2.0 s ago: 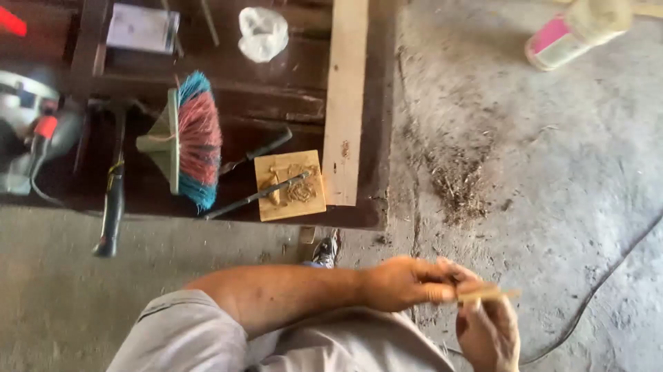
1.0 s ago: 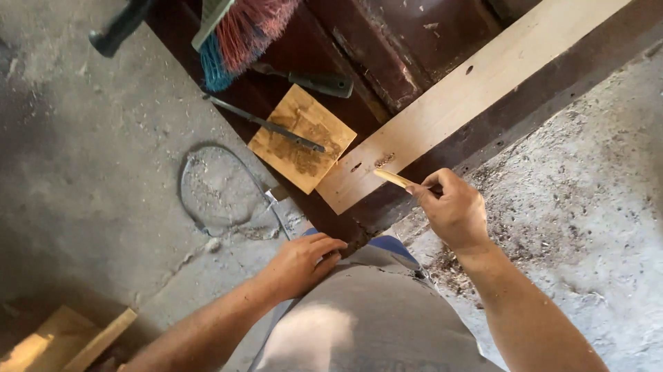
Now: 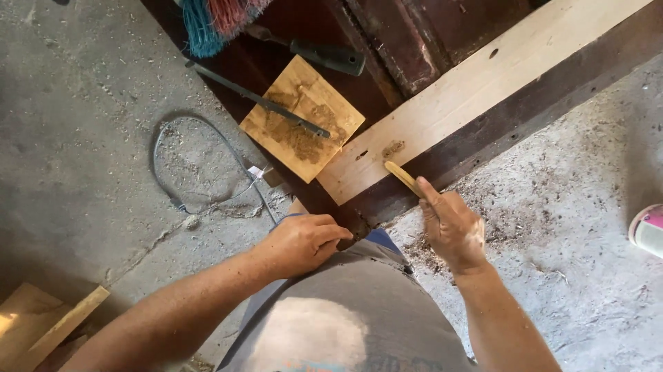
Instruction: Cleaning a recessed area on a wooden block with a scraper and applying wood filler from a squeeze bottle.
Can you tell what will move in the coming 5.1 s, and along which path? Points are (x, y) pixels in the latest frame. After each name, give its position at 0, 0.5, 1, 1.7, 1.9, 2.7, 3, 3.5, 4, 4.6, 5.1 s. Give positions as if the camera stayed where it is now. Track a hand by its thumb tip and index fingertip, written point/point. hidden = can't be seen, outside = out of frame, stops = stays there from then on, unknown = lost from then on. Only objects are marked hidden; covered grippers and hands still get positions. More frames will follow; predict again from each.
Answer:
thin wooden stick: (413, 185) (411, 179) (408, 182) (404, 181) (405, 185) (400, 183) (401, 183) (402, 182) (402, 188) (406, 185) (409, 183)
left hand: (340, 240)/(347, 236) (329, 241)/(338, 239) (324, 244)/(336, 242) (319, 245)/(331, 241) (317, 245)/(329, 241) (315, 244)/(327, 241) (313, 246)/(324, 242) (315, 246)/(327, 242) (327, 240)/(338, 236) (379, 219)/(398, 188) (391, 214)/(404, 179)
right hand: (426, 204)/(419, 182) (421, 203)/(417, 179) (414, 208)/(412, 184) (409, 208)/(409, 183) (410, 214)/(411, 190) (407, 213)/(408, 190) (410, 213)/(409, 190) (409, 209)/(409, 188) (411, 215)/(412, 194) (418, 212)/(414, 194) (424, 207)/(415, 191)

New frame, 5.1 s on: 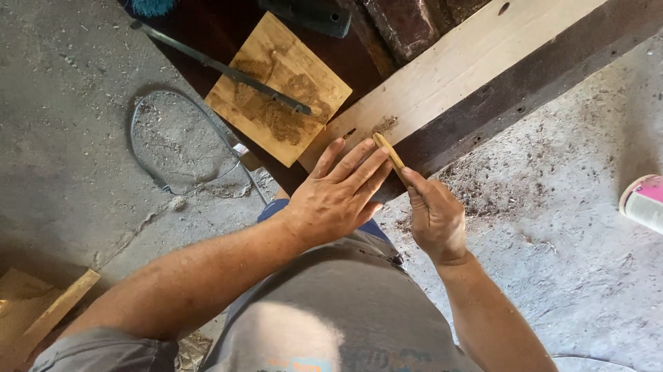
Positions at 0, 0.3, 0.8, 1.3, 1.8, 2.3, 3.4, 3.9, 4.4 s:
thin wooden stick: (399, 165) (400, 163) (401, 162) (405, 163) (403, 158) (406, 158) (409, 155) (412, 152) (415, 151)
left hand: (378, 202)/(392, 163) (382, 202)/(395, 161) (383, 198)/(396, 158) (385, 197)/(399, 157) (387, 192)/(401, 153) (393, 196)/(404, 150) (398, 197)/(409, 150) (403, 195)/(413, 149) (404, 191)/(415, 145)
right hand: (415, 192)/(406, 175) (416, 192)/(408, 174) (418, 189)/(410, 173) (426, 196)/(416, 180) (423, 191)/(415, 177) (426, 188)/(418, 174) (433, 188)/(422, 176) (435, 186)/(424, 173) (439, 183)/(431, 170)

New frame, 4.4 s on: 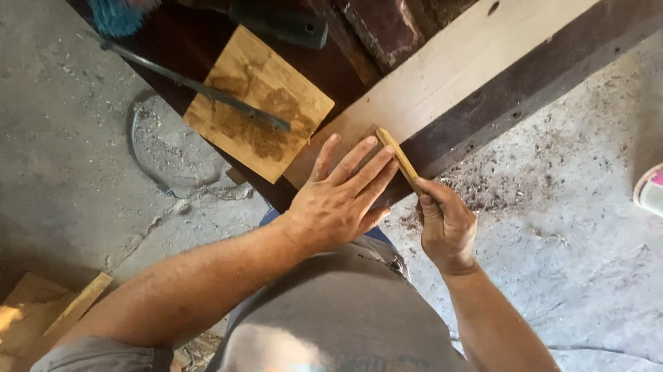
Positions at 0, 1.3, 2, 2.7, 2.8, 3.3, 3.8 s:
thin wooden stick: (403, 162) (331, 187) (347, 176) (338, 177) (336, 181) (332, 185) (340, 179)
left hand: (390, 207)/(399, 161) (341, 211)/(348, 207) (327, 203)/(343, 182) (323, 205)/(334, 179) (319, 209)/(331, 182) (316, 213)/(327, 188) (322, 206)/(336, 180)
right hand: (429, 196)/(420, 182) (362, 241)/(355, 205) (366, 199)/(371, 166) (358, 197)/(360, 163) (357, 200)/(356, 165) (354, 201)/(352, 168) (357, 199)/(360, 161)

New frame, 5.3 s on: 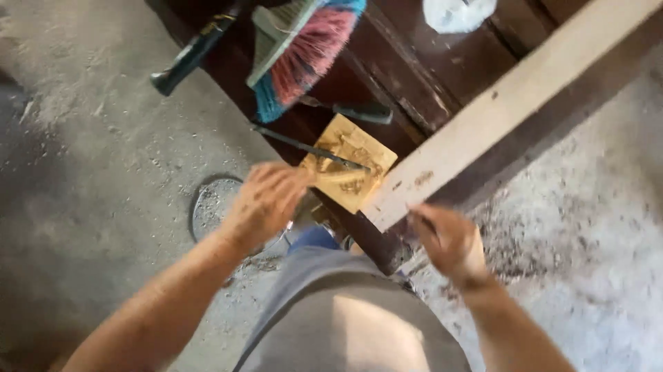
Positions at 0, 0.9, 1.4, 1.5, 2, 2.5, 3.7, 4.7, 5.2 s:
thin wooden stick: (316, 179) (334, 141) stops
black-handled chisel: (345, 110) (380, 119) (370, 226) (372, 233) (337, 221) (310, 212) (388, 234) (400, 229) (406, 223)
left hand: (305, 190)/(315, 176) (310, 123)/(325, 110) (361, 190)/(375, 185) (367, 186)/(380, 196) (339, 160)/(333, 177) (312, 146)/(305, 153) (378, 223)/(405, 231) (387, 222)/(410, 226) (388, 219)/(413, 223)
right hand: (407, 223)/(406, 214) (386, 126)/(397, 94) (375, 239)/(373, 237) (374, 254)/(372, 248) (333, 236)/(348, 219) (287, 225)/(322, 208) (378, 239)/(410, 233) (392, 229)/(420, 222) (399, 226)/(427, 217)

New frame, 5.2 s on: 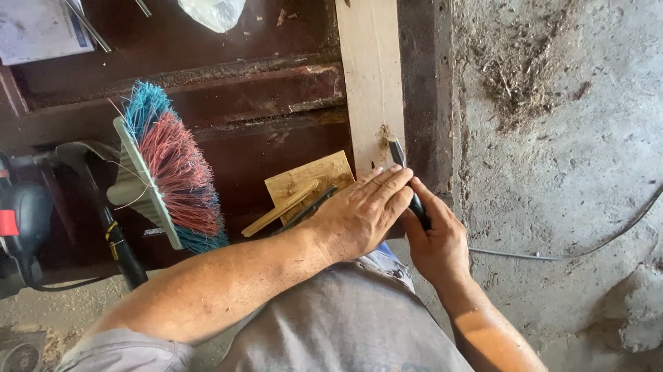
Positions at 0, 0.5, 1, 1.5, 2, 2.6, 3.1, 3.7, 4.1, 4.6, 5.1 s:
dark metal saw blade: (305, 214) (305, 214) (305, 214) (305, 214) (305, 214) (305, 214) (305, 214) (305, 214) (313, 181) (287, 217) (277, 212)
black-handled chisel: (408, 185) (408, 182) (409, 177) (407, 172) (393, 200) (394, 190) (393, 184) (392, 173) (406, 190) (401, 189) (404, 196)
left hand: (390, 217)/(412, 193) (390, 212)/(412, 190) (392, 209)/(414, 185) (387, 205)/(415, 176) (371, 232)/(403, 203) (373, 219)/(401, 195) (376, 212)/(398, 188) (376, 204)/(397, 176) (329, 210)/(324, 189) (292, 228)/(281, 208) (273, 220)/(275, 199)
right hand: (405, 210)/(415, 176) (404, 208)/(415, 175) (405, 202)/(416, 169) (404, 198)/(415, 166) (390, 225)/(401, 192) (386, 215)/(401, 183) (385, 210)/(400, 176) (385, 200)/(398, 168) (402, 219)/(419, 188) (399, 221)/(416, 190) (401, 228)/(418, 199)

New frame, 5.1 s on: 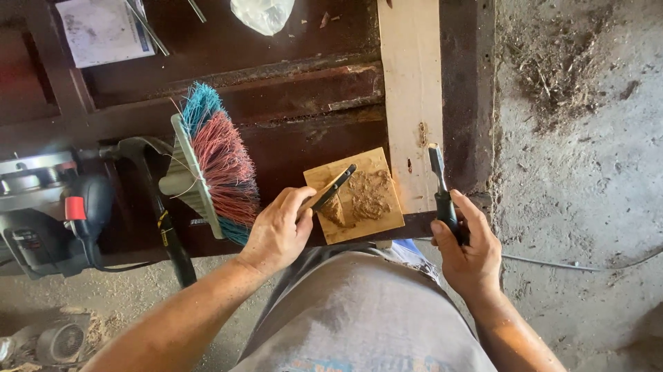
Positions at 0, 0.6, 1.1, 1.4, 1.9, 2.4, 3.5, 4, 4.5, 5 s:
thin wooden stick: (315, 198) (301, 175) (285, 113) (283, 122) stops
dark metal saw blade: (315, 207) (296, 183) (292, 127) (291, 136) stops
black-handled chisel: (442, 194) (450, 204) (439, 210) (432, 220) (432, 236) (417, 240) (414, 239) (461, 240) (478, 236) (474, 235)
left hand: (312, 214)/(314, 194) (300, 197)/(297, 175) (296, 145)/(273, 111) (367, 183)/(372, 170) (402, 204)/(408, 199) (379, 210)/(387, 217) (361, 179)/(363, 172) (429, 134)/(429, 134) (431, 123)/(429, 131) (436, 118)/(423, 138)
right hand: (439, 225)/(458, 197) (446, 231)/(468, 201) (437, 240)/(453, 212) (431, 247)/(448, 220) (431, 260)/(443, 234) (418, 269)/(431, 237) (418, 265)/(423, 235) (462, 268)/(476, 239) (479, 263)/(492, 233) (475, 264)/(486, 232)

